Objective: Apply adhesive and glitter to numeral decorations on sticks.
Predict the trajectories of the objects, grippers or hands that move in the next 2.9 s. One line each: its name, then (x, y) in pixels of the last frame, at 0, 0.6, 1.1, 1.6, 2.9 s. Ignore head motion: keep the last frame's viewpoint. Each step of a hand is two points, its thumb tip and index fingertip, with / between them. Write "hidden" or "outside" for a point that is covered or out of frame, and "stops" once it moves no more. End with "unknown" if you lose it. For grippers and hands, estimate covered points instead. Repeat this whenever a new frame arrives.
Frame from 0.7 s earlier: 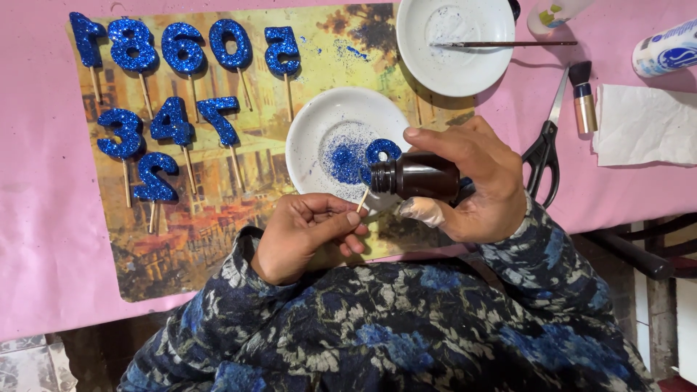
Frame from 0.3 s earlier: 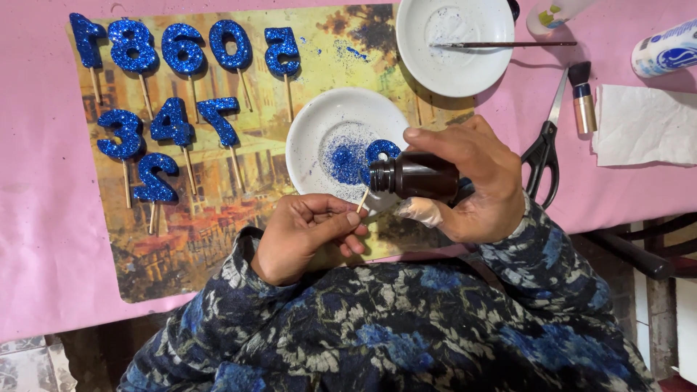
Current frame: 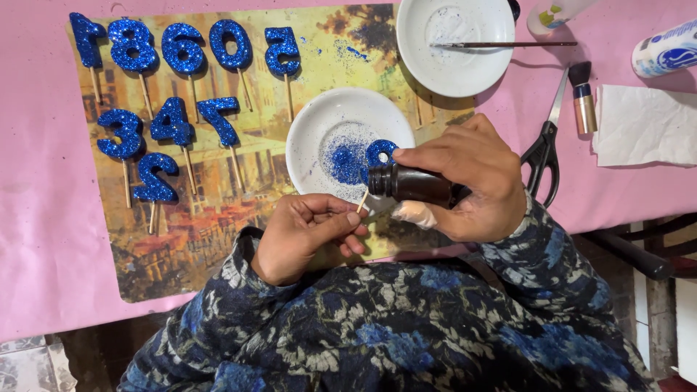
blue glitter numeral 9 on a stick: (380, 158) (378, 166) (351, 155) stops
dark brown glitter bottle: (414, 183) (449, 173) (456, 173) (466, 174) (526, 128)
left hand: (357, 220)/(362, 218) (357, 223)/(363, 216) (345, 212)/(340, 207) (336, 209)/(331, 202) (335, 205)/(336, 198)
right hand: (403, 206)/(400, 153) (434, 237)/(443, 142) (447, 206)/(460, 151) (461, 209)/(467, 154) (498, 151)/(550, 106)

